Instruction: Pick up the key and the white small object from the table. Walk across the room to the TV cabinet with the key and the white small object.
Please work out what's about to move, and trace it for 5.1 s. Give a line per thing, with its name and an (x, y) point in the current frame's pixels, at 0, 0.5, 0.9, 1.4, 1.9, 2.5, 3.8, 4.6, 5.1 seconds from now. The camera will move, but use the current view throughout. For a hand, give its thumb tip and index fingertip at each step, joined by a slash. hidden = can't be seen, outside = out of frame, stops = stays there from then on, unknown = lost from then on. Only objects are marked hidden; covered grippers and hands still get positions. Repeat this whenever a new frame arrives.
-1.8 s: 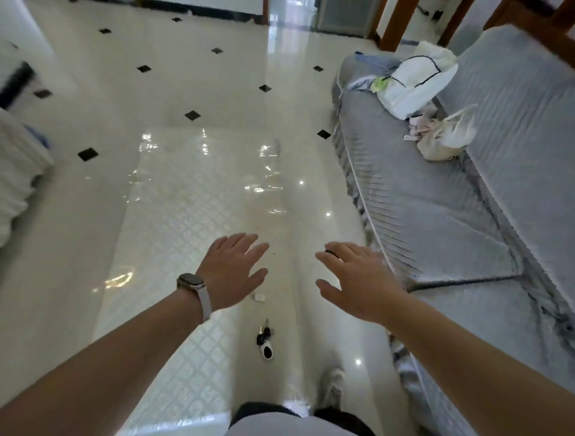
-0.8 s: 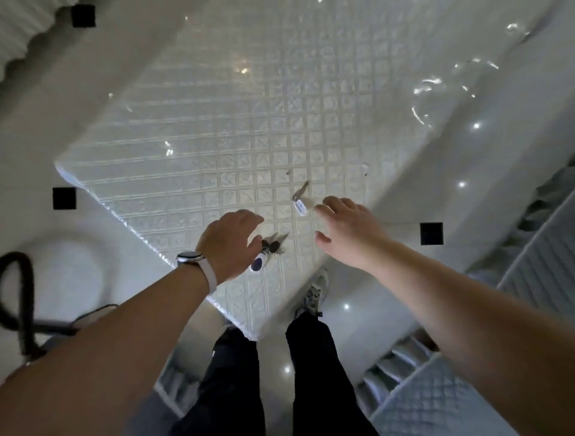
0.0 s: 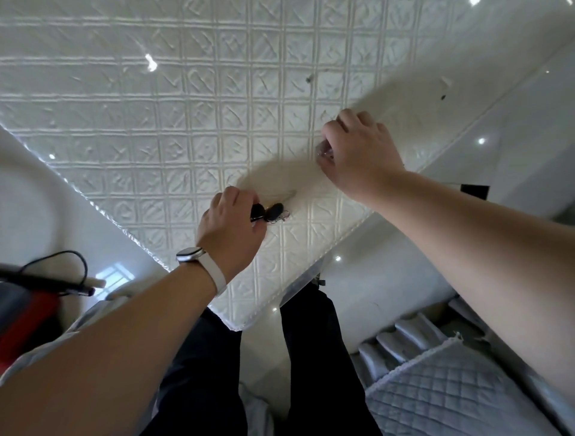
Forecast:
bunch of black keys with fob: (268, 213) (263, 212) (281, 214) hidden hidden hidden hidden hidden hidden
small white tag with key: (325, 153) (315, 195) (362, 224) hidden hidden hidden hidden hidden hidden
left hand: (260, 219)/(255, 206) (266, 217)/(262, 208) (296, 231)/(307, 212) unknown
right hand: (325, 150)/(333, 144) (319, 176)/(327, 182) (377, 205)/(389, 223) unknown

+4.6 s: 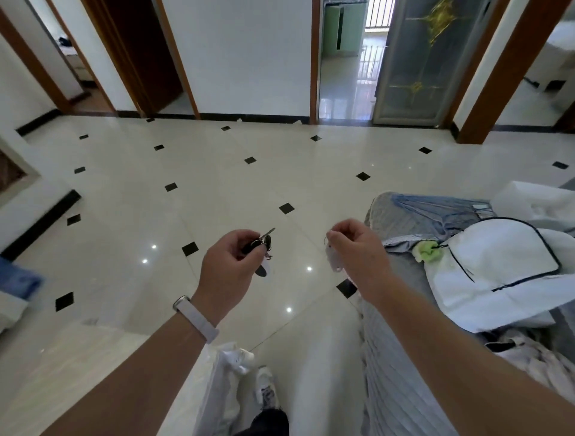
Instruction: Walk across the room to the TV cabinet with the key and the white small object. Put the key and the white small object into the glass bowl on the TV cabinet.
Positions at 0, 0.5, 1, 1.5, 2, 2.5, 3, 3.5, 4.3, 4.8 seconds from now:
bunch of black keys with fob: (259, 249) (231, 163) (184, 127) (156, 106) (96, 107) (7, 127) outside outside outside outside
small white tag with key: (333, 256) (276, 171) (220, 129) (187, 106) (132, 102) (50, 116) outside outside outside outside
left hand: (262, 248)/(263, 239) (234, 164)/(234, 157) (185, 130)/(184, 122) (158, 106)/(157, 102) (97, 107)/(94, 101) (7, 126)/(3, 122) outside outside outside outside
right hand: (331, 238)/(329, 239) (274, 160)/(273, 161) (218, 121)/(216, 121) (185, 100)/(182, 101) (127, 97)/(125, 98) (43, 113)/(40, 113) outside outside outside outside

